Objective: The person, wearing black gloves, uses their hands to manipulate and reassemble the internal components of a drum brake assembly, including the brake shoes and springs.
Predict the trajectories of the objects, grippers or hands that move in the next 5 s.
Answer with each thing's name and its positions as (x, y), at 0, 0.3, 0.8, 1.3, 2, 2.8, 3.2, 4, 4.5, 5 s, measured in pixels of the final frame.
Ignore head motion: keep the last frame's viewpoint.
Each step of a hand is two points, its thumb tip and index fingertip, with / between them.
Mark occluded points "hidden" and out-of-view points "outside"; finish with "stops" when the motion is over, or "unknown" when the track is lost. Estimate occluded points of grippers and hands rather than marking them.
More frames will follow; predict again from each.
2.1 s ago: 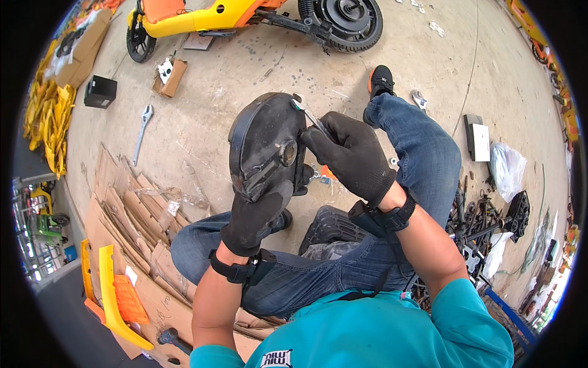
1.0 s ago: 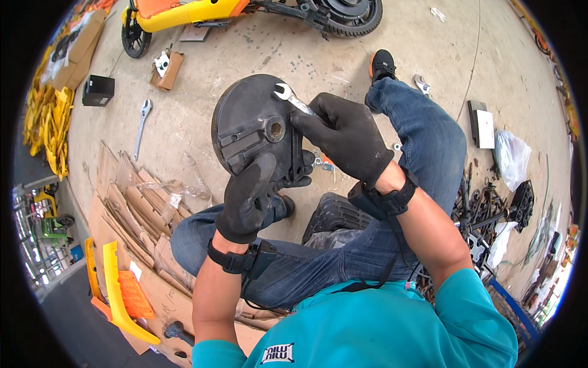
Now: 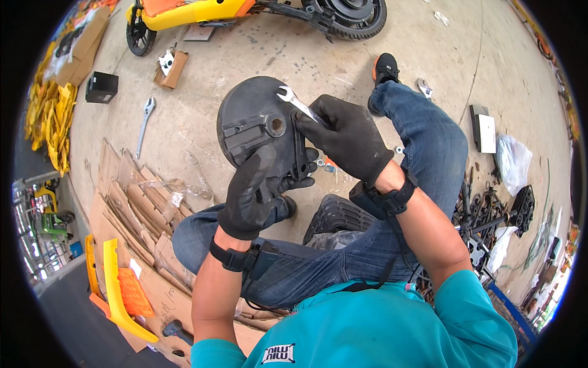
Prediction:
round black drum brake backing plate: (261, 127) (267, 121) (279, 109) (282, 99) (280, 98) (273, 93) (290, 85) (280, 84) (277, 86) (270, 92)
left hand: (258, 157)/(288, 133) (290, 189)/(294, 132) (303, 140)/(316, 117) (314, 149)/(310, 113) (313, 131)/(329, 117) (316, 149)/(325, 96) (323, 130)/(343, 97) (319, 132)/(340, 100) (317, 130)/(341, 99) (302, 111)/(325, 129)
right hand: (300, 125)/(311, 126) (307, 110)/(318, 120) (318, 106)/(318, 108) (325, 111)/(323, 103) (336, 113)/(327, 100) (355, 121)/(340, 104) (367, 131)/(351, 110) (374, 127)/(357, 107) (374, 125)/(352, 107) (367, 130)/(353, 106)

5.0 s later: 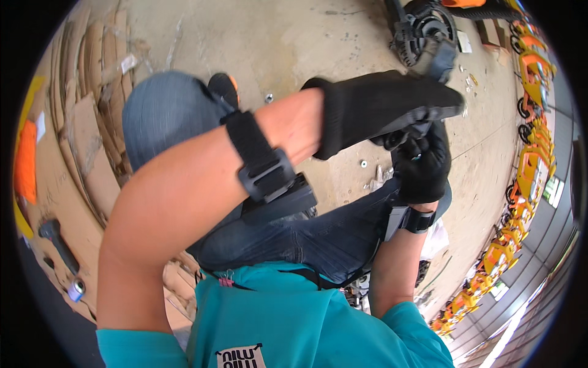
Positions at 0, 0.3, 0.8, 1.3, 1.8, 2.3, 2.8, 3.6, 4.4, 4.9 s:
round black drum brake backing plate: (434, 63) (416, 67) (329, 59) (313, 56) (319, 48) (380, 19) (386, 14) (389, 34) (380, 40) (374, 47)
small silver open-end wrench: hidden (449, 108) (353, 98) (343, 111) (341, 110) (345, 121) stops
black brake lever arm: hidden (416, 123) (345, 106) (328, 99) (335, 91) (363, 84) (395, 78) (410, 80) (425, 99) (433, 105)
left hand: (451, 107)/(435, 129) (392, 108)/(418, 89) (308, 110)/(320, 81) (305, 93)/(312, 89) (312, 97)/(318, 68) (406, 34)/(419, 42) (398, 59)/(405, 34) (388, 37)/(400, 65) (348, 66)/(353, 29) (339, 93)/(360, 65)
right hand: (403, 142)/(413, 118) (423, 113)/(417, 103) (345, 104)/(345, 105) (338, 117)/(343, 117) (339, 117)/(345, 118) (379, 85)/(368, 73) (393, 94)/(381, 79) (398, 98)/(386, 88) (412, 119)/(415, 113) (424, 119)/(421, 127)

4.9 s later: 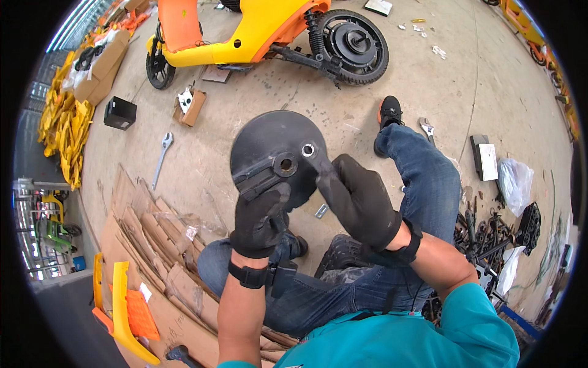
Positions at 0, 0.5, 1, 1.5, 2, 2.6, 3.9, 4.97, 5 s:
round black drum brake backing plate: (277, 158) (273, 162) (280, 164) (268, 179) (303, 184) (321, 158) (310, 163) stops
black brake lever arm: (320, 165) (347, 132) (342, 173) (339, 191) hidden hidden hidden hidden hidden
pair of curved brake shoes with springs: hidden hidden hidden hidden (300, 180) (321, 157) (310, 164) stops
left hand: (284, 203)/(281, 176) (275, 201)/(266, 177) (281, 207)/(275, 182) (274, 215)/(276, 200) (295, 207)/(281, 171) (297, 183)/(282, 156) (311, 177)/(305, 163) (319, 167)/(299, 165) (319, 167)/(298, 165)
right hand: (319, 184)/(329, 184) (348, 150)/(340, 143) (333, 176)/(330, 172) (337, 189)/(344, 197) (326, 125)/(315, 149) (344, 165)/(335, 132) (324, 152)/(331, 139) (330, 154)/(338, 138) (330, 154)/(338, 138)

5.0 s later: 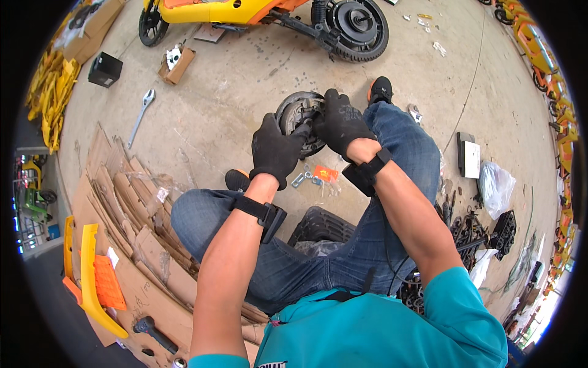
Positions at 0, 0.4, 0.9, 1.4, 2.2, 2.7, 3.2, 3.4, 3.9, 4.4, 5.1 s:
round black drum brake backing plate: (300, 124) (301, 124) (302, 124) (303, 122) (303, 115) (294, 115) (289, 111) (287, 111) (271, 100) (264, 124) (296, 129)
pair of curved brake shoes with springs: (300, 124) (301, 124) (302, 124) (304, 123) (321, 120) (312, 114) (313, 111) (314, 110) (352, 86) (360, 171) (358, 172)
left hand: (305, 128)/(283, 124) (305, 129)/(282, 125) (305, 130)/(282, 127) (306, 131)/(283, 126) (305, 128)/(308, 115) (310, 139)/(297, 128) (293, 133)/(286, 122) (285, 130)/(280, 118) (258, 117)/(253, 108) (240, 133)/(229, 113) (262, 130)/(256, 116)
right hand: (318, 118)/(327, 103) (317, 120)/(328, 105) (314, 125)/(328, 105) (317, 122)/(330, 104) (319, 102)/(322, 106) (304, 134)/(309, 114) (312, 115)/(307, 111) (317, 123)/(314, 101) (350, 94)/(342, 88) (354, 175)/(358, 171) (322, 122)/(316, 127)

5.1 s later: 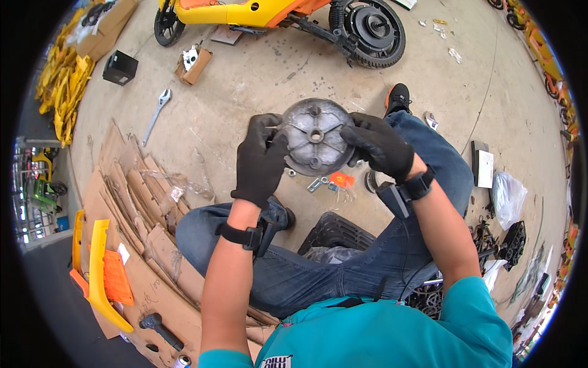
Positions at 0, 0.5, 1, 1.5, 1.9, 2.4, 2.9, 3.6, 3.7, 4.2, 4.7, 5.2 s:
round black drum brake backing plate: (316, 136) (343, 130) (337, 115) (316, 118) (309, 127) (315, 130) (320, 132) (326, 120) (319, 109) (337, 111) (327, 123) (310, 118)
left hand: (283, 135)/(276, 121) (206, 128)/(203, 120) (291, 116)/(311, 125) (283, 112)/(303, 103) (266, 112)/(293, 97) (268, 107)/(307, 101) (273, 110)/(308, 103) (270, 112)/(294, 100) (274, 112)/(293, 97) (280, 113)/(312, 109) (300, 131)/(308, 130) (297, 132)/(319, 136)
right hand: (342, 130)/(336, 134) (364, 126)/(359, 128) (364, 135)/(357, 120) (347, 117)/(333, 120) (349, 136)/(334, 107) (346, 133)/(336, 128) (345, 141)/(335, 120) (354, 134)/(345, 110) (350, 126)/(345, 104) (371, 124)/(369, 94) (357, 132)/(353, 101) (348, 101)/(335, 92)

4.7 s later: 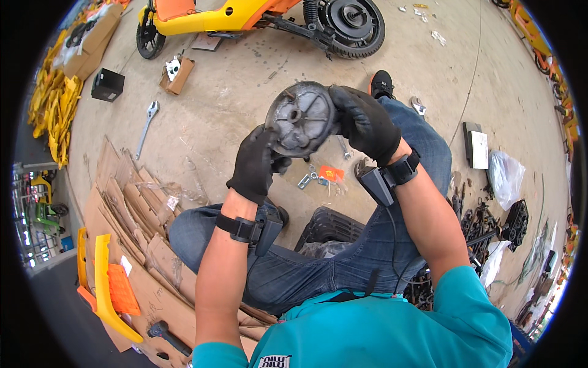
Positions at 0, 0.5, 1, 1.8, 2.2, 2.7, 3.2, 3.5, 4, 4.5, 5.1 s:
round black drum brake backing plate: (300, 119) (283, 116) (229, 114) (227, 138) (233, 122) (261, 109) (270, 96) (271, 103) (253, 99) (250, 99) (256, 101)
black brake lever arm: (307, 150) (307, 150) (307, 150) (312, 133) (291, 68) (285, 39) (324, 32) (320, 39) (302, 42) (264, 53) (261, 64)
left hand: (275, 130)/(285, 128) (271, 131)/(296, 132) (233, 129)/(259, 118) (241, 142)/(274, 142) (245, 129)/(273, 122) (267, 120)/(319, 124) (234, 113)/(279, 101) (260, 132)/(284, 119) (269, 135)/(274, 109) (274, 143)/(272, 109) (271, 148)/(275, 120)
right hand: (331, 124)/(321, 93) (317, 95)/(306, 87) (358, 133)/(359, 130) (316, 164)/(318, 151) (310, 100)/(303, 91) (314, 72)/(308, 78) (318, 82)/(317, 74) (320, 86)/(319, 78) (325, 75)/(315, 79) (309, 102)/(297, 97) (305, 109)/(303, 101)

